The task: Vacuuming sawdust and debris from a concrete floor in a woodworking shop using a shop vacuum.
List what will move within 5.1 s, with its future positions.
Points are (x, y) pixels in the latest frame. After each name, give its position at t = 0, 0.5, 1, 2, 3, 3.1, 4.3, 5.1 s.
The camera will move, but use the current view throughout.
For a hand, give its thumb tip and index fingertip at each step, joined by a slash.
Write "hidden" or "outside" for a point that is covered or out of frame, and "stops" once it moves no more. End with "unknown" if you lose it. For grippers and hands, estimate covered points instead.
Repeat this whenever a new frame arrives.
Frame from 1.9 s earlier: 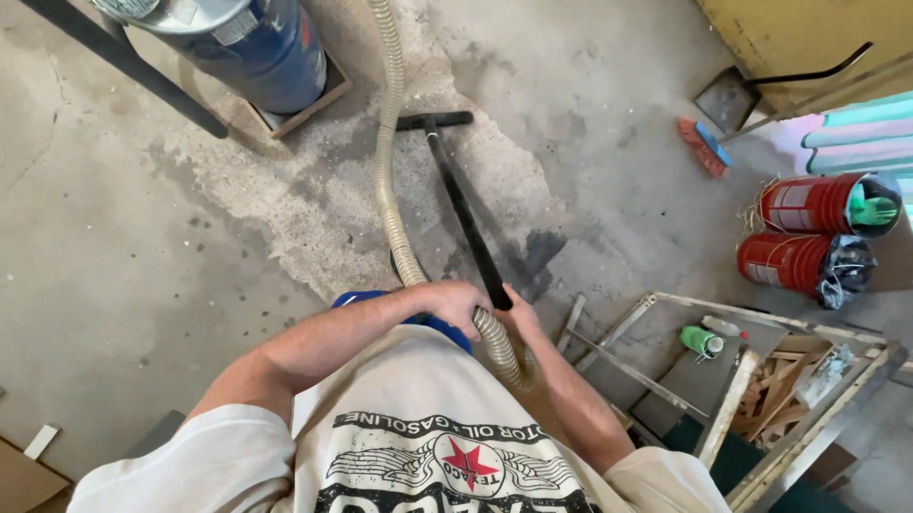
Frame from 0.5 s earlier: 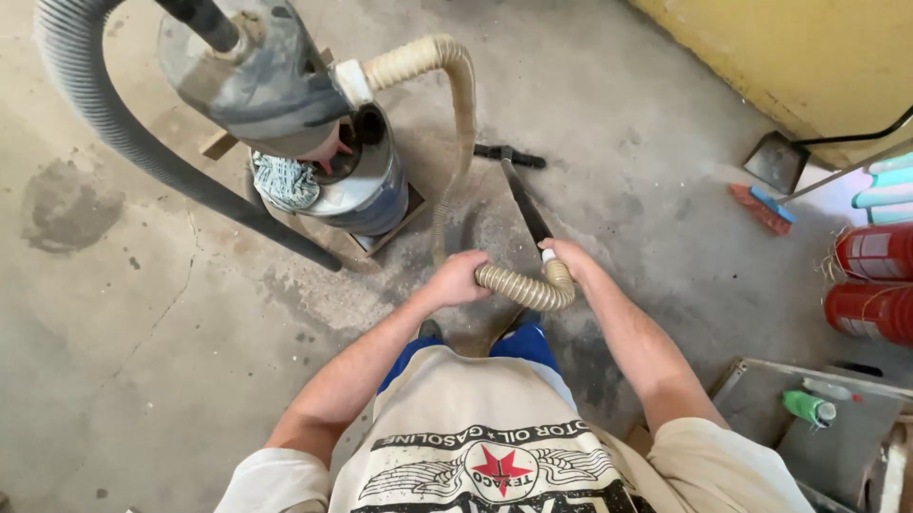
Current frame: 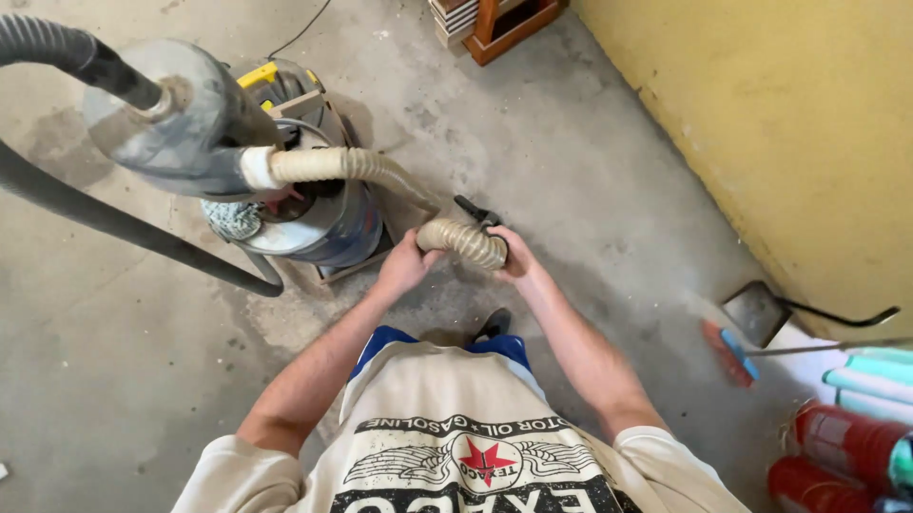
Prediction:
black vacuum wand with floor nozzle: (485, 222) (467, 174) (448, 186) (402, 215) (385, 222) (369, 238) outside outside
beige ribbed vacuum hose: (392, 178) (420, 160) (398, 175) (397, 158) (354, 211) (331, 226) outside outside
shop vacuum cart with blue drum and cyclone separator: (300, 200) (300, 200) (300, 200) (311, 186) (324, 190) (317, 195) (316, 155) (350, 108)
left hand: (443, 251)/(423, 232) (506, 192)/(491, 159) (465, 135)/(438, 128) (441, 159)/(435, 180) (322, 219)/(323, 268) (287, 233)/(285, 280) outside outside
right hand: (481, 229)/(476, 241) (496, 164)/(495, 178) (457, 106)/(473, 114) (320, 105)/(312, 95) (363, 140)/(369, 138) (368, 151)/(373, 150) (311, 220)/(315, 223) (294, 148)/(312, 156)

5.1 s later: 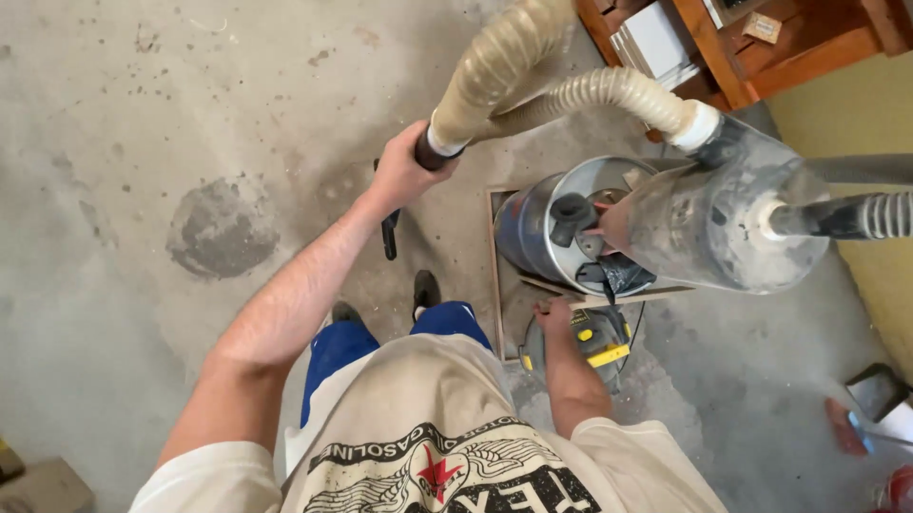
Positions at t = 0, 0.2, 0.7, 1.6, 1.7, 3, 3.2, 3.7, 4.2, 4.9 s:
black vacuum wand with floor nozzle: (391, 217) (370, 162) (295, 74) (368, 150) (401, 171) outside outside (431, 172) (375, 19) outside
beige ribbed vacuum hose: (535, 111) (527, 81) (516, 101) (530, 173) (543, 177) (611, 113) (599, 113) (630, 204) (551, 158) (474, 65)
shop vacuum cart with blue drum and cyclone separator: (585, 242) (602, 241) (620, 256) stops
left hand: (460, 164)/(445, 133) (425, 128)/(411, 101) (364, 72)/(376, 46) (406, 274)/(419, 283) (422, 294)/(432, 301) (435, 57)/(442, 60) (451, 68)/(457, 73) (480, 275)/(492, 266) (417, 108)/(421, 107) (355, 67)/(365, 71)
right hand: (541, 295)/(549, 295) (558, 283)/(555, 291) (451, 195)/(459, 192) (385, 295)/(425, 274) (398, 302)/(434, 294) outside (473, 24)/(490, 9) (474, 279)/(486, 250) (405, 99)/(415, 81) (357, 13)/outside

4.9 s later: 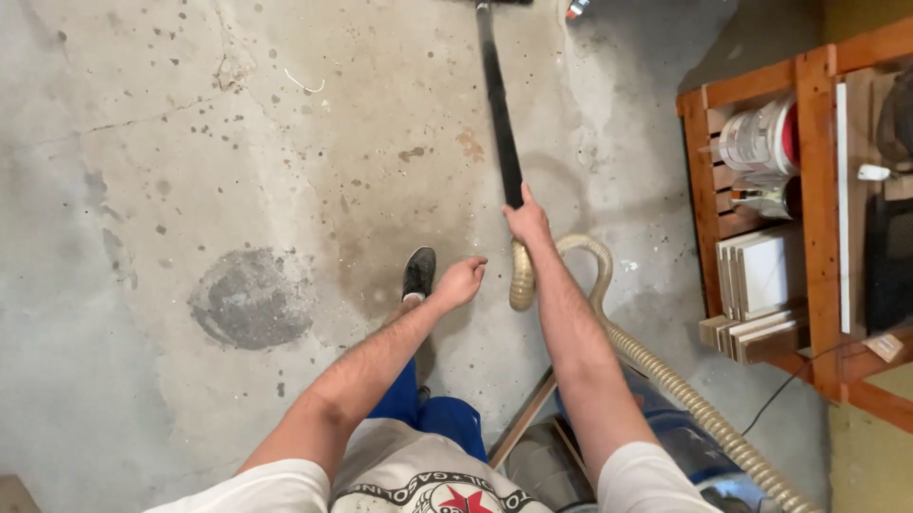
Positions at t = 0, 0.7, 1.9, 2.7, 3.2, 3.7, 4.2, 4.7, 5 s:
black vacuum wand with floor nozzle: (499, 111) (466, 404) (367, 141) (387, 361) (349, 113) (296, 15) (314, 257) (283, 424) (282, 320)
beige ribbed vacuum hose: (613, 328) (622, 488) (517, 338) outside (466, 292) (434, 202) (401, 435) outside (381, 490)
left hand: (481, 265)/(486, 261) outside (362, 255)/(378, 221) (381, 460)/(400, 453) (357, 194)/(373, 193) (299, 115)/(323, 99) (302, 340)/(330, 325) outside (285, 398)/(296, 398)
right hand: (503, 206)/(523, 184) outside (384, 235)/(403, 208) outside (357, 233)/(372, 238) (313, 136)/(319, 140) (310, 383)/(320, 386) outside (264, 463)/(279, 465)

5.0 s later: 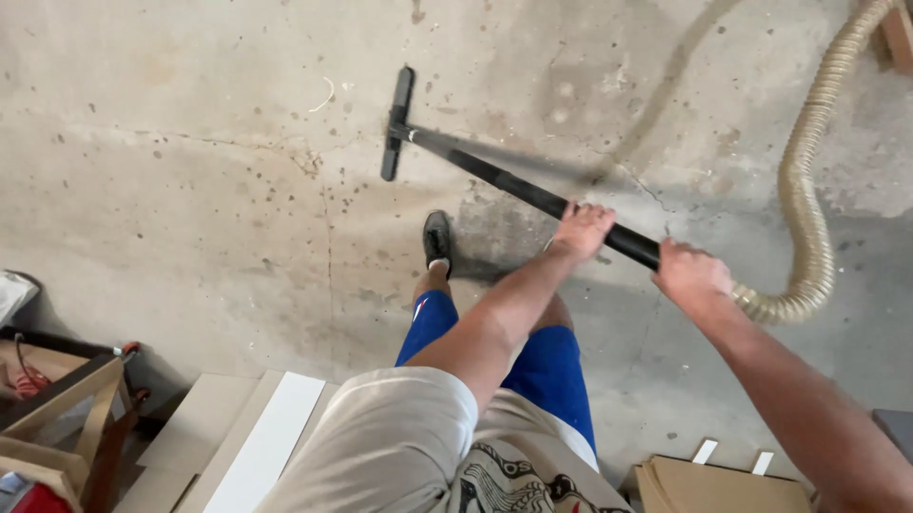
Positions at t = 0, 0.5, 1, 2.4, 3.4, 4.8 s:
black vacuum wand with floor nozzle: (521, 188) (277, 137) (370, 197) (528, 207) (571, 284) (525, 190)
beige ribbed vacuum hose: (799, 157) (487, 84) (581, 113) (812, 166) (848, 278) (700, 119)
left hand: (604, 225)/(612, 217) (356, 177)/(337, 146) (439, 214)/(434, 196) (624, 248)/(615, 216) (630, 316)/(632, 290) (586, 229)/(574, 200)
right hand: (656, 267)/(670, 257) (369, 166)/(378, 161) (476, 218)/(481, 215) (669, 271)/(686, 251) (708, 365)/(716, 348) (621, 223)/(624, 220)

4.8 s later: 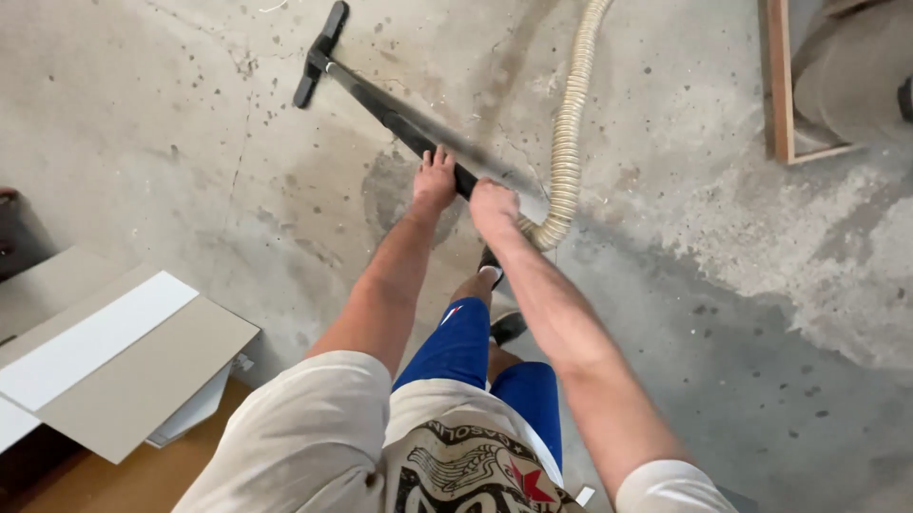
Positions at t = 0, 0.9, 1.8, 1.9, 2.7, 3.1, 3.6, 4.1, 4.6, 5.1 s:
black vacuum wand with floor nozzle: (401, 127) (690, 361) (373, 201) (350, 192) (556, 374) (500, 334) (270, 230) (286, 271) (453, 386) (424, 324)
beige ribbed vacuum hose: (571, 114) outside (537, 172) (508, 164) (852, 439) (770, 366) (448, 191) (458, 246) (673, 455) (642, 389)
left hand: (452, 189)/(450, 158) (788, 439)/(786, 426) (439, 239)/(441, 229) (416, 231)/(417, 218) (625, 441)/(628, 439) (571, 381)/(575, 375) (342, 264)/(347, 252) (372, 309)/(376, 300) (537, 449)/(542, 445) (508, 381)/(512, 377)
right hand: (481, 191)/(487, 192) outside (459, 273)/(470, 261) (433, 261)/(444, 246) outside/(673, 512) (588, 465)/(608, 436) (349, 290)/(359, 272) (363, 362)/(375, 318) outside/(551, 509) (500, 438)/(525, 428)

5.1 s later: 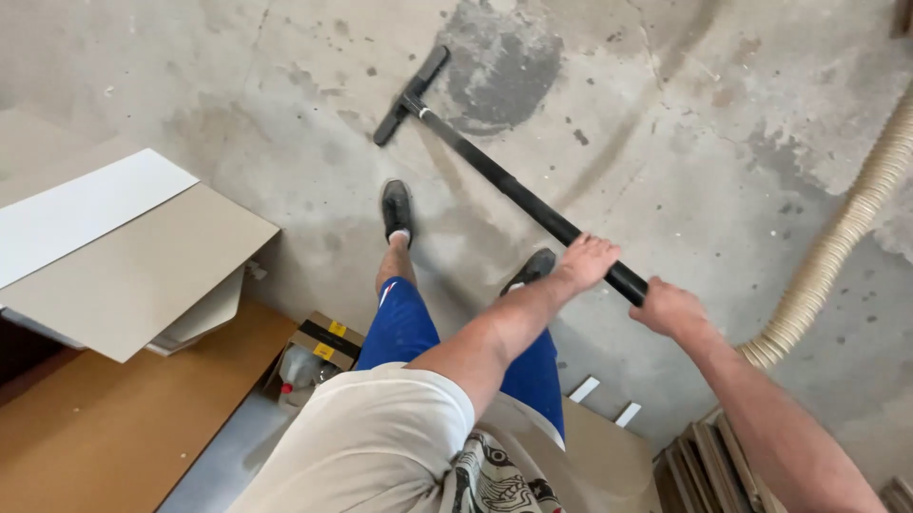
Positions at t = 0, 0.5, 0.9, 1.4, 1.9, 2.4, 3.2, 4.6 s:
black vacuum wand with floor nozzle: (516, 191) (269, 52) (339, 121) (548, 277) (350, 182) (198, 75) (568, 58) outside
beige ribbed vacuum hose: (856, 214) (541, 2) (629, 84) outside (640, 153) (456, 4) outside outside
left hand: (615, 257)/(614, 256) (352, 115)/(353, 90) (437, 174)/(444, 161) (643, 333)/(651, 324) (439, 213)/(446, 206) (289, 97)/(286, 83) (665, 146)/(664, 139) outside
right hand: (629, 307)/(655, 297) (357, 130)/(380, 116) (440, 212)/(469, 197) (695, 393)/(717, 380) (457, 249)/(481, 235) (280, 112)/(305, 96) (711, 170)/(740, 173) outside

